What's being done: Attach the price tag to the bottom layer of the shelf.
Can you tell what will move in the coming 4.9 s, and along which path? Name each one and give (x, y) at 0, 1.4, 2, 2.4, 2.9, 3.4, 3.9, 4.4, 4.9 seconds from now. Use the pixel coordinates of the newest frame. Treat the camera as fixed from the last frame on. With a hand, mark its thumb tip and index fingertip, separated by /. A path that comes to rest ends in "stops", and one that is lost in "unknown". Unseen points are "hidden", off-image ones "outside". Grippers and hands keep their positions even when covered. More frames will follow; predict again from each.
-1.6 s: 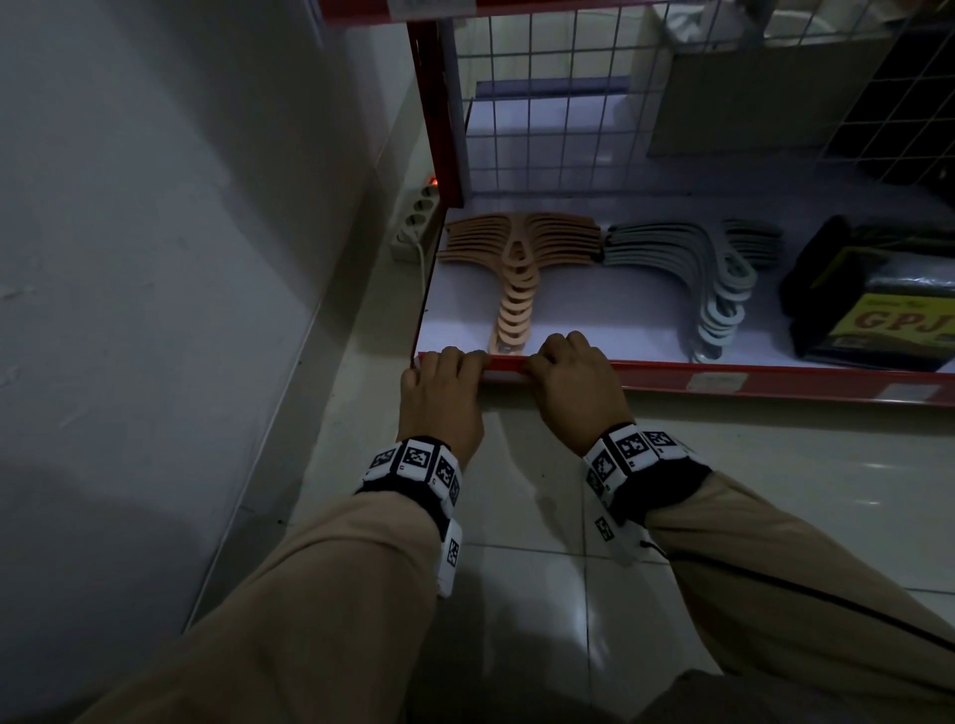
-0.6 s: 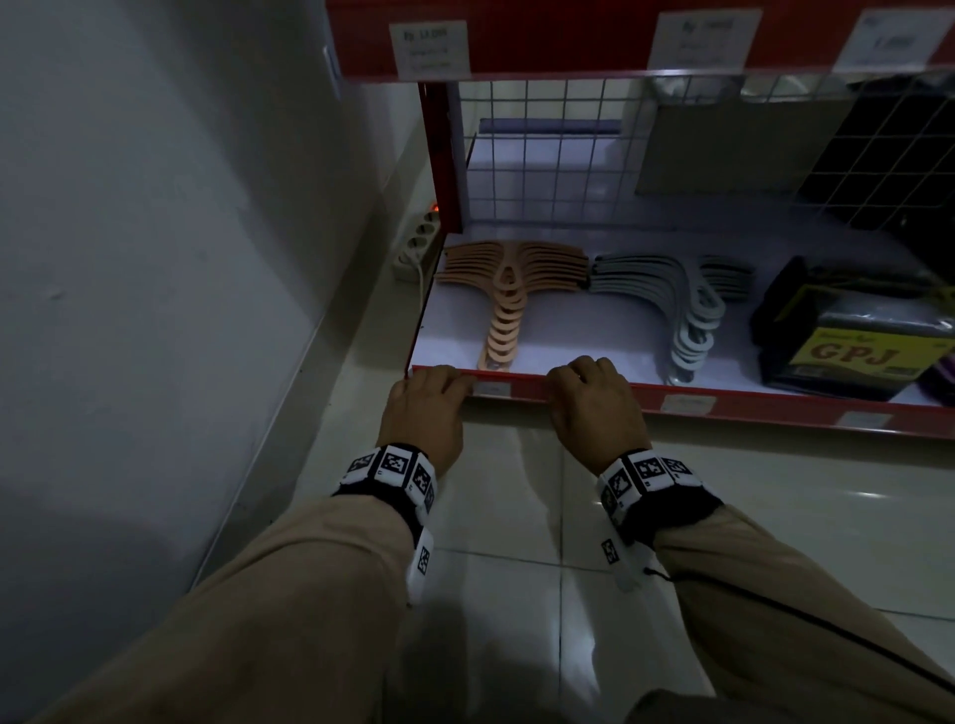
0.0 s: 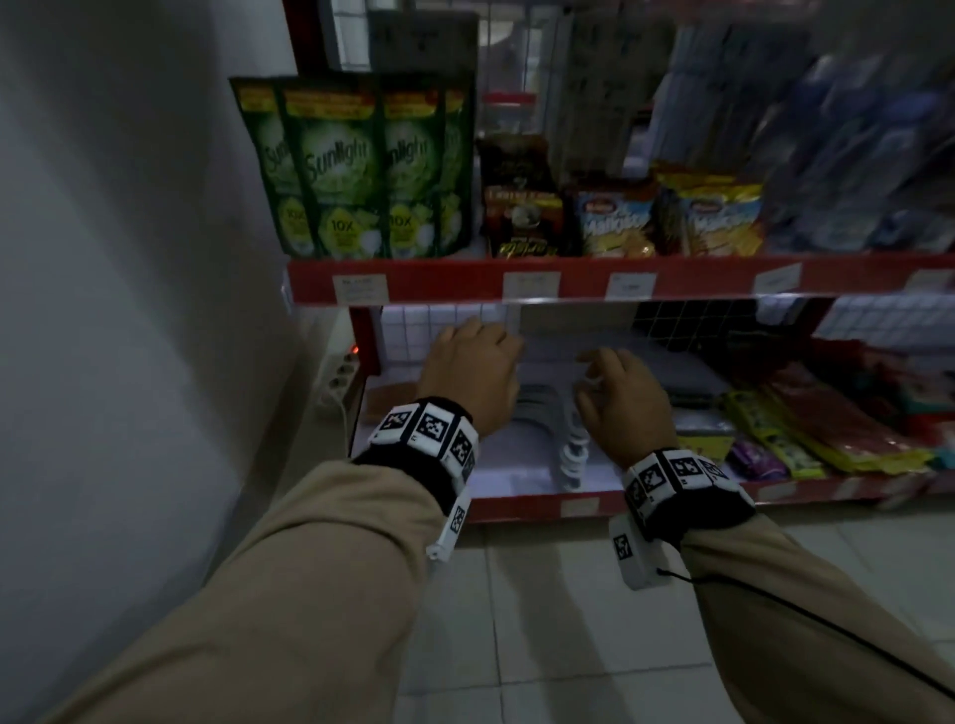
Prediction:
white price tag (1.500): (777, 279) (777, 279) (777, 283) (779, 284) (778, 290) (783, 231) (773, 245) (765, 254) (750, 271)
left hand: (513, 362)/(519, 341) (750, 290)/(744, 251) (753, 294)/(745, 268) (783, 302)/(760, 273) (784, 311)/(765, 281) (757, 271)/(744, 262) (765, 244)/(741, 249) (750, 250)/(733, 255) (748, 266)/(731, 261)
right hand: (586, 386)/(587, 361) (781, 293)/(799, 268) (785, 292)/(790, 267) (790, 287)/(792, 266) (787, 288)/(792, 270) (789, 245)/(801, 226) (772, 253)/(782, 229) (801, 238)/(795, 232) (779, 254)/(773, 253)

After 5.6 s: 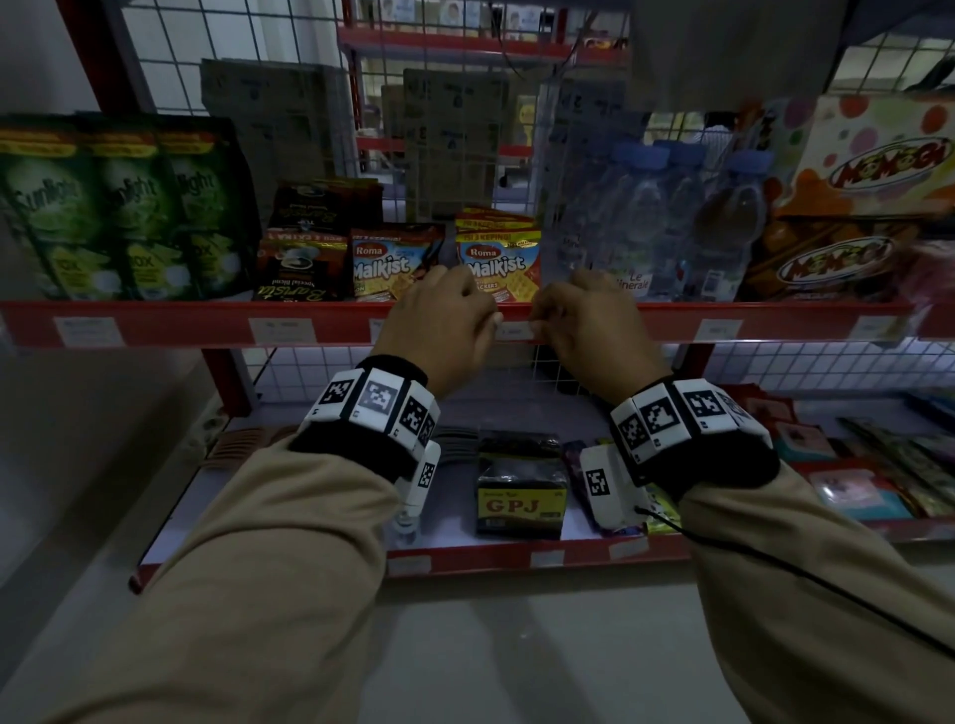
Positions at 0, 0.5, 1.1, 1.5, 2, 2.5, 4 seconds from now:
left hand: (494, 310)/(478, 312) (494, 312)/(482, 310) (488, 351)/(481, 315) (534, 518)/(542, 495) (519, 603)/(526, 553) (511, 600)/(519, 556) (525, 551)/(518, 547)
right hand: (533, 323)/(535, 315) (540, 325)/(539, 314) (574, 356)/(573, 327) (594, 495)/(592, 481) (581, 588)/(568, 556) (560, 582)/(568, 555) (537, 553)/(543, 535)

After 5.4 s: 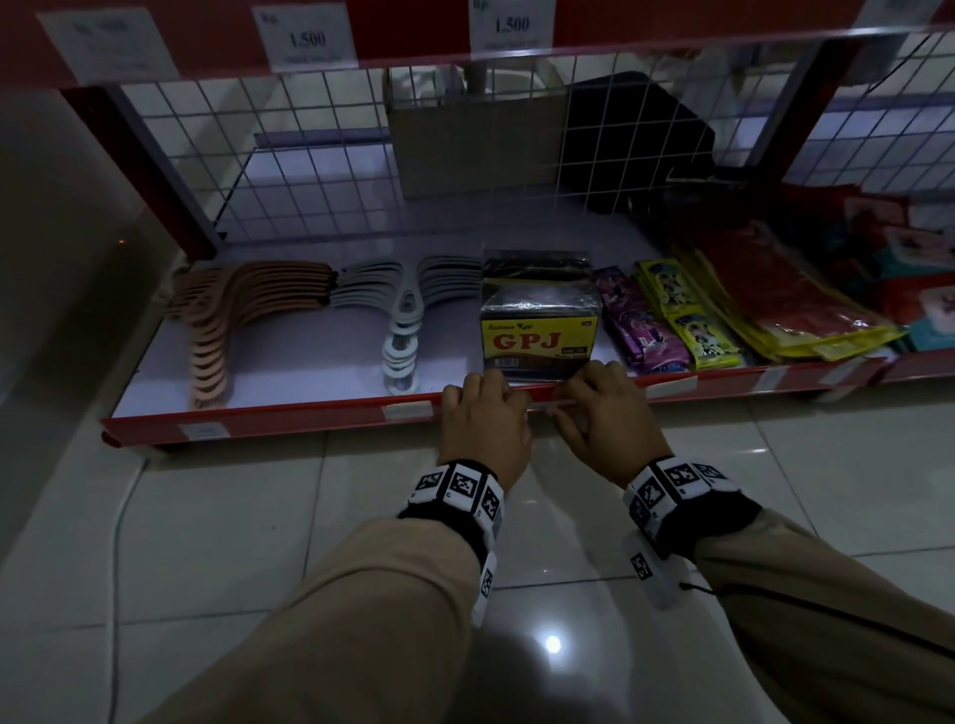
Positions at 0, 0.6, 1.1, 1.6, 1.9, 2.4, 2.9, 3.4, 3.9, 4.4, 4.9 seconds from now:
left hand: (522, 412)/(516, 400) (519, 415)/(519, 394) (537, 420)/(527, 384) (626, 444)/(635, 389) (629, 443)/(637, 387) (643, 433)/(638, 388) (649, 386)/(632, 372) (650, 395)/(634, 377) (653, 402)/(643, 379) (638, 404)/(638, 384) (641, 414)/(643, 381)
right hand: (564, 412)/(566, 400) (574, 414)/(565, 396) (617, 430)/(613, 398) (697, 426)/(683, 388) (696, 424)/(681, 389) (683, 408)/(682, 393) (663, 392)/(676, 366) (692, 374)/(689, 367) (696, 384)/(693, 375) (701, 403)/(701, 385) (701, 407)/(702, 393)

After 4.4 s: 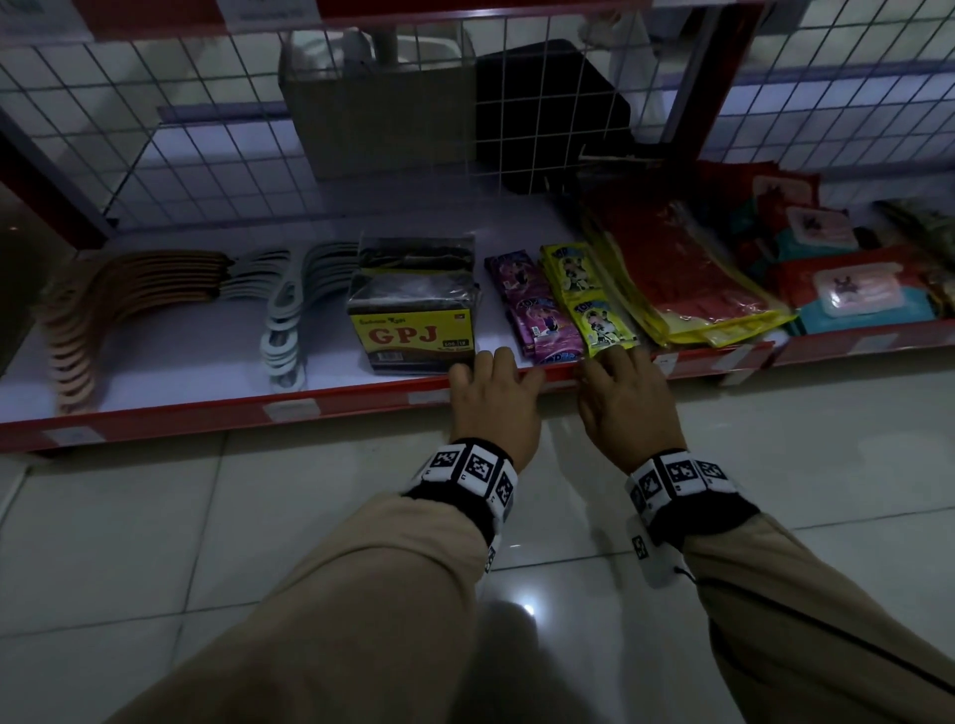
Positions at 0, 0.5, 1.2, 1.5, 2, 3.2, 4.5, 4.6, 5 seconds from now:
left hand: (525, 396)/(528, 375) (526, 406)/(532, 372) (533, 431)/(535, 371) (552, 380)/(547, 330) outside (809, 21)/outside (649, 14)/outside (650, 16)/outside outside
right hand: (590, 393)/(591, 375) (591, 397)/(593, 382) (607, 395)/(601, 371) (642, 334)/(632, 303) outside outside outside outside outside

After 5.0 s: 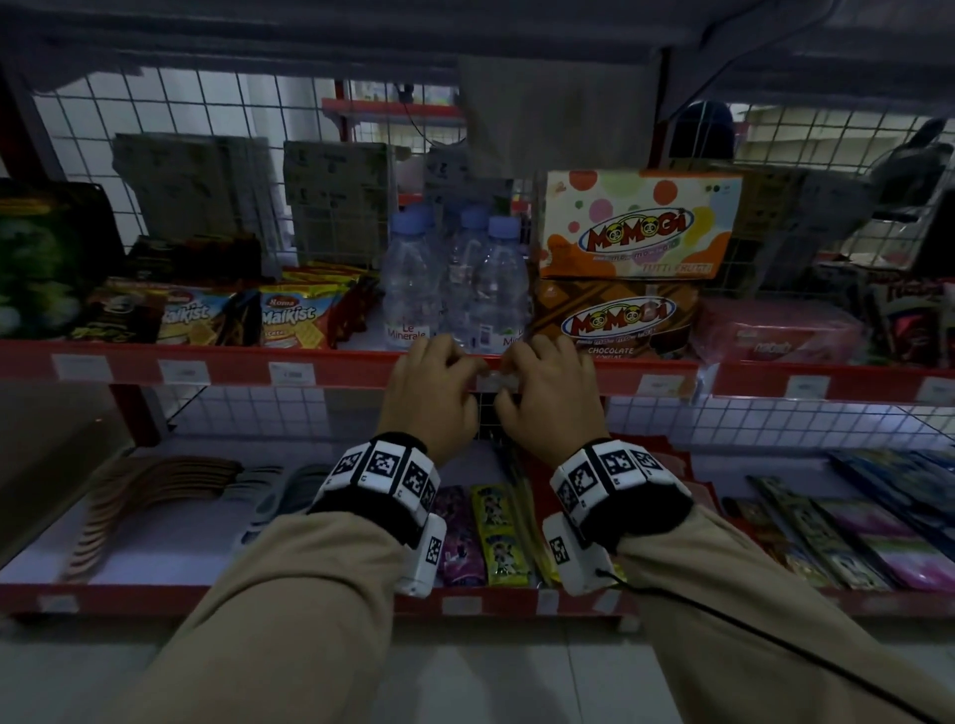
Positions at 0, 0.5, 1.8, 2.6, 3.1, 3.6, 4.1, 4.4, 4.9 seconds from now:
white price tag (3.500): (491, 382) (490, 384) (484, 350) (446, 355) (448, 372) (450, 380) stops
left hand: (462, 396)/(475, 367) (461, 399)/(473, 370) (464, 353)/(459, 358) (417, 363)/(430, 344) (418, 377)/(428, 356) (419, 374)/(428, 360) (422, 376)/(430, 356) (442, 378)/(444, 356) (583, 408)/(588, 360)
right hand: (504, 389)/(512, 367) (502, 384)/(504, 366) (495, 334)/(486, 332) (468, 351)/(457, 345) (471, 372)/(470, 365) (469, 373)/(473, 365) (480, 378)/(478, 365) (528, 391)/(528, 360) (632, 391)/(649, 359)

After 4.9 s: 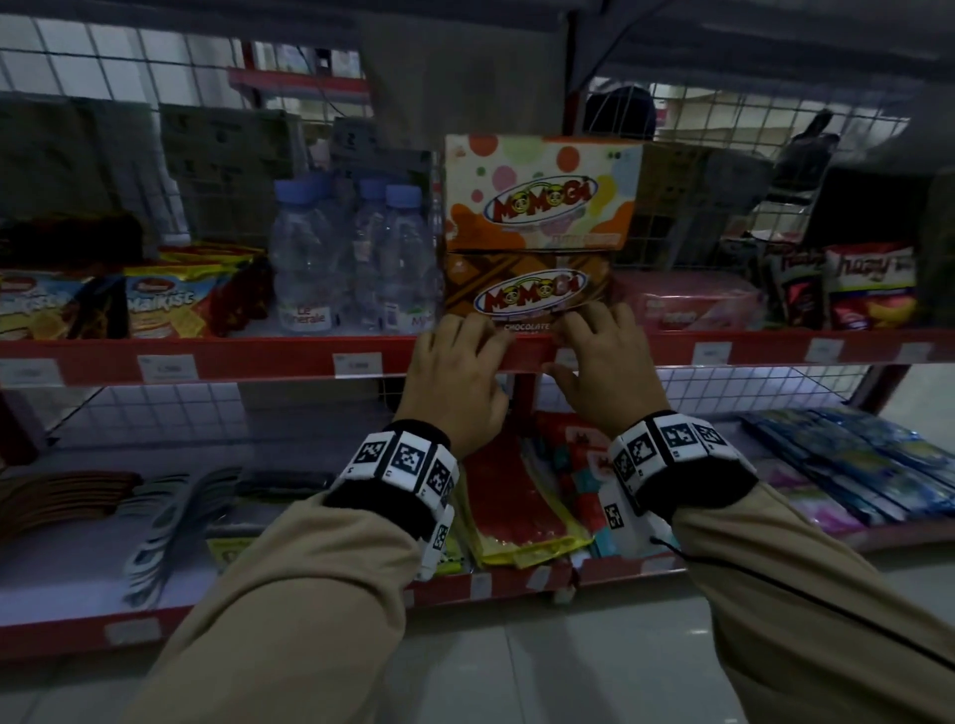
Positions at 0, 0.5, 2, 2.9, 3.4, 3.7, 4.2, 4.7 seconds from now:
white price tag (1.000): (566, 358) (571, 361) (547, 352) (539, 362) stops
left hand: (497, 387)/(502, 336) (525, 375)/(514, 348) (526, 352)/(517, 344) (515, 350)/(509, 345) (509, 371)/(506, 346) (501, 406)/(507, 351) (523, 604)/(528, 557) (510, 623)/(517, 569)
right hand: (548, 366)/(563, 333) (571, 364)/(570, 342) (564, 348)/(554, 338) (564, 358)/(559, 342) (568, 355)/(568, 340) (574, 365)/(578, 357) (560, 586)/(558, 570) (561, 608)/(572, 555)

